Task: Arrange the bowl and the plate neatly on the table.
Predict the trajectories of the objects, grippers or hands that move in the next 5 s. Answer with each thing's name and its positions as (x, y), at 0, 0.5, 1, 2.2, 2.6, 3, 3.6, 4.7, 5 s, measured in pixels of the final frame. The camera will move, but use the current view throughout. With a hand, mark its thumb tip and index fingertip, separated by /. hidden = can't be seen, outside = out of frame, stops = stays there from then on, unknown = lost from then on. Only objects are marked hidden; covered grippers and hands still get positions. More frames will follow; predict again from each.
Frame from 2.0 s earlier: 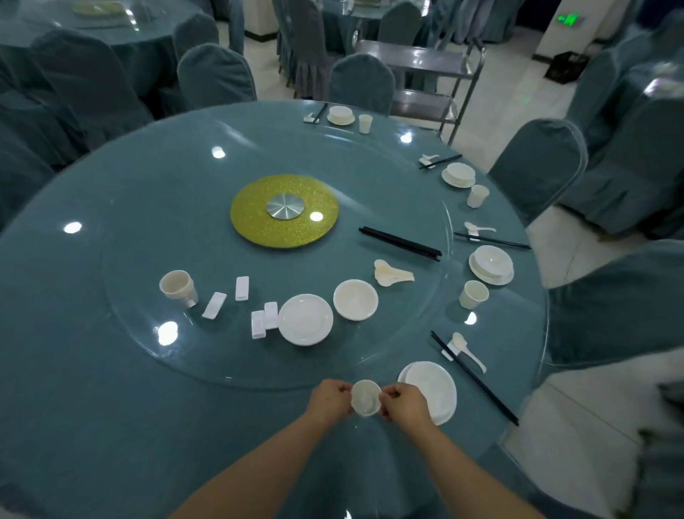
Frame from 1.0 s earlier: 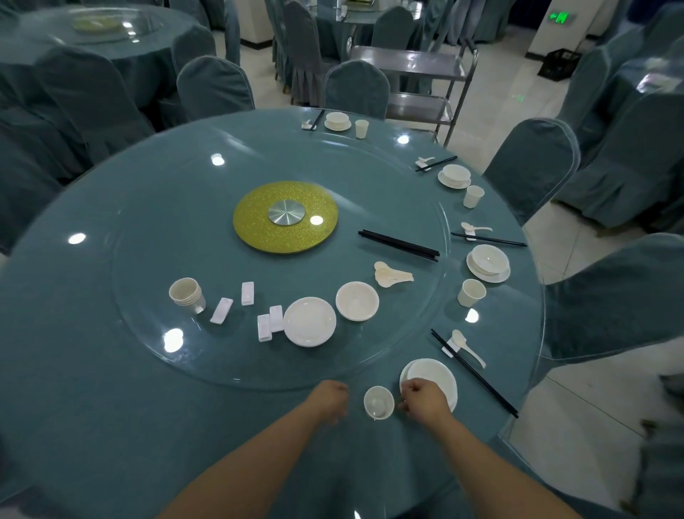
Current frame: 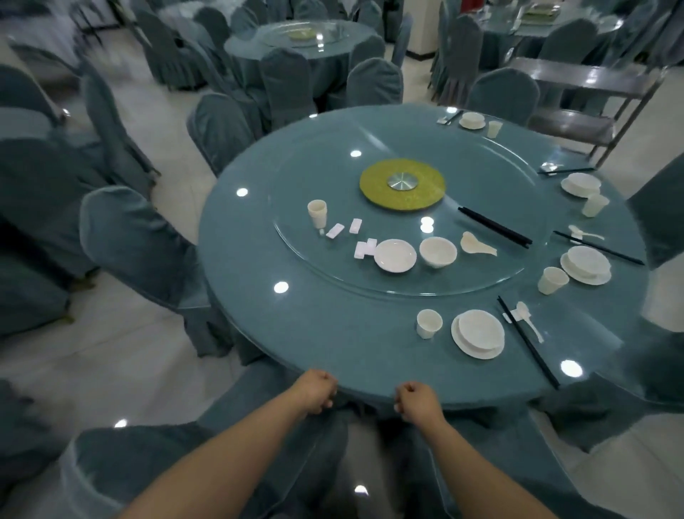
left hand: (334, 384)/(336, 391) (241, 396)/(244, 404) (211, 360)/(211, 364) (180, 298)/(179, 302) (199, 295)/(196, 298) (229, 250)/(224, 250) (287, 224)/(287, 226) (387, 229)/(382, 230) (388, 233)/(387, 238)
right hand: (402, 395)/(400, 403) (328, 392)/(325, 402) (290, 388)/(281, 396) (213, 360)/(205, 357) (225, 344)/(218, 340) (242, 308)/(232, 304) (316, 260)/(307, 256) (397, 254)/(401, 259) (399, 260)/(404, 264)

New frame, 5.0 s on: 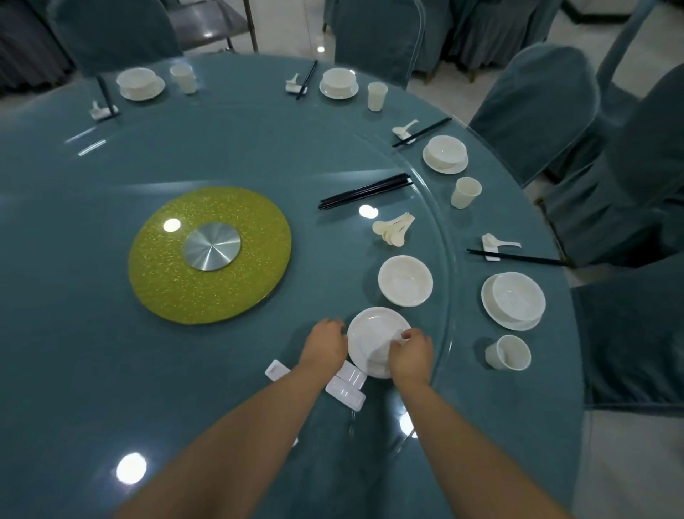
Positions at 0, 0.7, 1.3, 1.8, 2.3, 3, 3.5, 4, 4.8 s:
white plate: (378, 341) (384, 345) (389, 346) (437, 447) outside outside stops
left hand: (339, 334)/(339, 337) (346, 336)/(348, 332) (351, 342)/(354, 345) (397, 444)/(401, 456) outside (384, 508)/(388, 512) (350, 389)/(356, 389) (346, 463)/(340, 480) outside
right hand: (401, 344)/(403, 337) (417, 351)/(414, 348) (427, 353)/(423, 353) (480, 463)/(476, 465) outside (485, 518)/outside (420, 391)/(414, 404) (403, 412)/(400, 403) outside/(336, 493)

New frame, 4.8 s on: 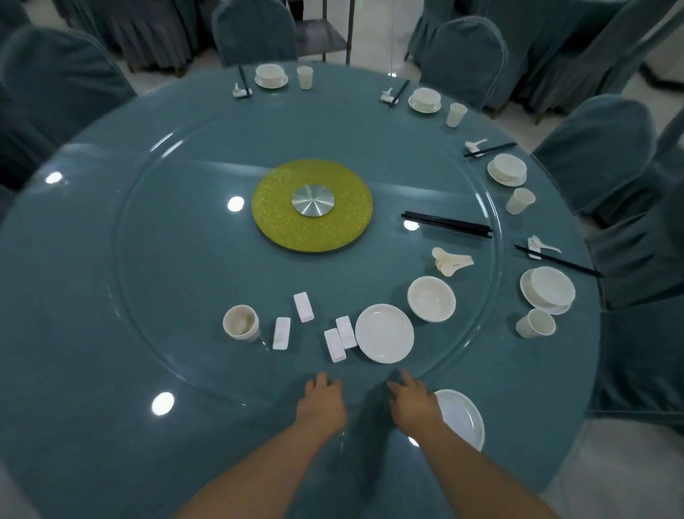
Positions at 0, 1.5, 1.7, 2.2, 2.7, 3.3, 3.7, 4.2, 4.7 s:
white bowl: (432, 299) (398, 322) (398, 323) (399, 318) (454, 405) (456, 427) (467, 420) (477, 410) (458, 424)
left hand: (338, 401)/(339, 385) (374, 313)/(377, 316) (376, 315)/(377, 316) (377, 314)/(378, 306) (428, 388)/(427, 399) (431, 407)/(430, 408) (444, 406)/(447, 399) (497, 450)/(486, 431) (445, 417)/(448, 408)
right hand: (392, 397)/(386, 382) (423, 328)/(418, 330) (423, 328)/(416, 333) (425, 319)/(423, 316) (486, 417)/(479, 425) (481, 443)/(482, 448) (492, 436)/(489, 439) (491, 428)/(492, 435) (483, 442)/(482, 447)

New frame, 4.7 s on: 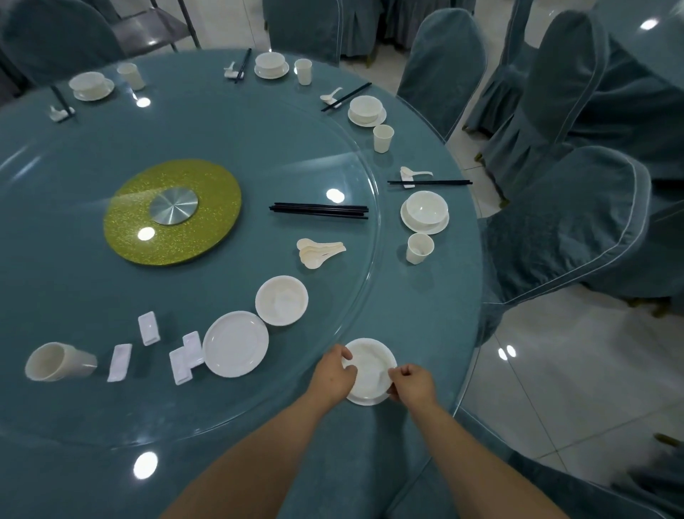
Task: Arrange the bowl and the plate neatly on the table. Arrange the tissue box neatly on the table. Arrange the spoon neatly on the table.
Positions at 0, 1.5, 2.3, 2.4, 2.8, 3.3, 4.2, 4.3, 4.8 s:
white rectangular chopstick rest: (181, 365) (181, 365) (182, 372) (185, 383) (194, 390) (259, 363) (401, 324) (399, 323) (394, 317)
left hand: (348, 368)/(351, 359) (192, 379)/(198, 377) (182, 387)/(166, 359) (187, 398)/(166, 371) (204, 409)/(184, 370) (280, 395)/(259, 348) (346, 319)/(352, 316) (346, 321)/(352, 320) (342, 305)/(350, 303)
right hand: (392, 374)/(392, 379) (301, 349)/(299, 363) (221, 365)/(223, 378) (217, 371)/(219, 386) (198, 387)/(195, 397) (253, 386)/(266, 376) (400, 331)/(401, 339) (399, 328)/(399, 335) (396, 306)/(395, 319)

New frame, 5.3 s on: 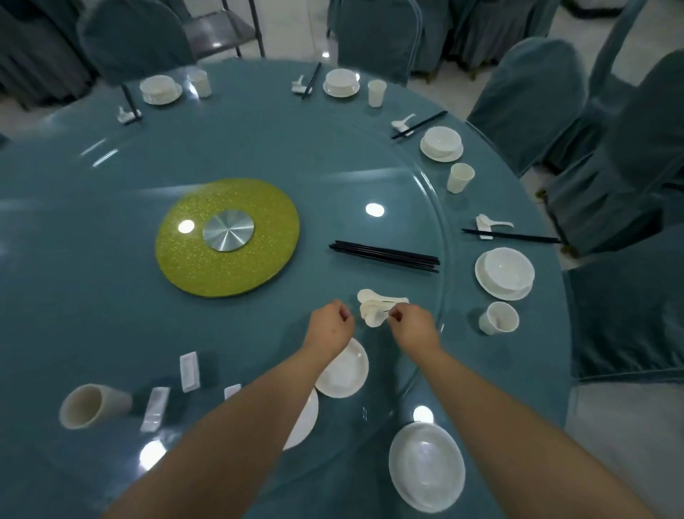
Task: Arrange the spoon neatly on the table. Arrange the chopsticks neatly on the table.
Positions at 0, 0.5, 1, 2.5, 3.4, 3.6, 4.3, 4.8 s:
white soup spoon: (376, 314) (374, 313) (376, 317) (470, 391) (477, 396) stops
bundle of black chopsticks: (385, 256) (385, 256) (385, 256) (385, 256) (385, 256) (385, 256) (369, 256) (378, 281)
left hand: (345, 317)/(347, 320) (340, 309)/(339, 312) (347, 312)/(348, 315) (414, 383)/(413, 386) (384, 323)/(389, 326) (372, 306)/(376, 306) (348, 292)/(351, 291) (355, 309)/(360, 308)
right hand: (394, 318)/(392, 323) (394, 321)/(385, 316) (398, 332)/(389, 324) (496, 405)/(487, 402) (436, 319)/(437, 327) (426, 291)/(424, 295) (407, 268)/(403, 265) (414, 305)/(416, 305)

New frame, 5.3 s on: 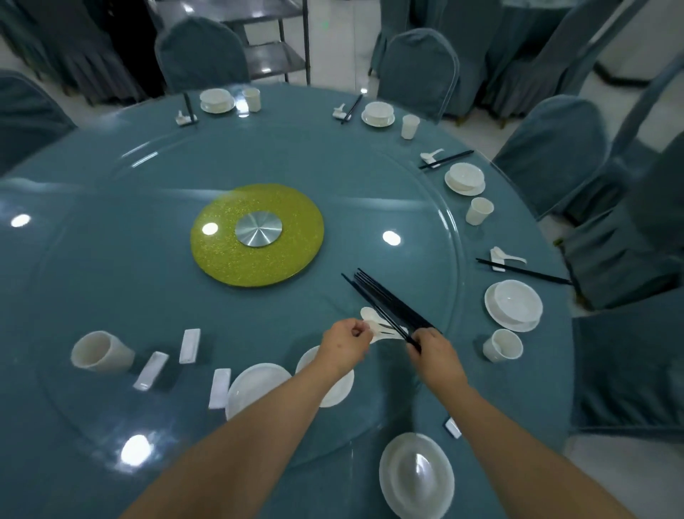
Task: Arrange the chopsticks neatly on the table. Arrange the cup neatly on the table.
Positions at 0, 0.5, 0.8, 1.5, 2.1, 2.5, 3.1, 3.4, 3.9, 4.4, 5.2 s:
pair of black chopsticks: (383, 312) (326, 381) (320, 417) (324, 399) (445, 411) (459, 428) (454, 429) (453, 418) (456, 412) stops
left hand: (367, 332)/(370, 334) (317, 433)/(325, 444) (294, 484)/(304, 491) (312, 480)/(318, 493) (380, 457)/(387, 458) (380, 463)/(385, 458) (376, 476)/(385, 473) (351, 505)/(358, 497) outside (30, 433)/(36, 430) (104, 345)/(84, 323)
right hand: (410, 344)/(414, 345) (351, 476)/(356, 473) outside/(322, 518) (331, 514)/(338, 506) (491, 493)/(481, 480) (504, 481)/(500, 482) (494, 484)/(499, 483) (480, 500)/(486, 511) (323, 477)/(332, 486) (156, 423)/(172, 416) (182, 354)/(190, 363)

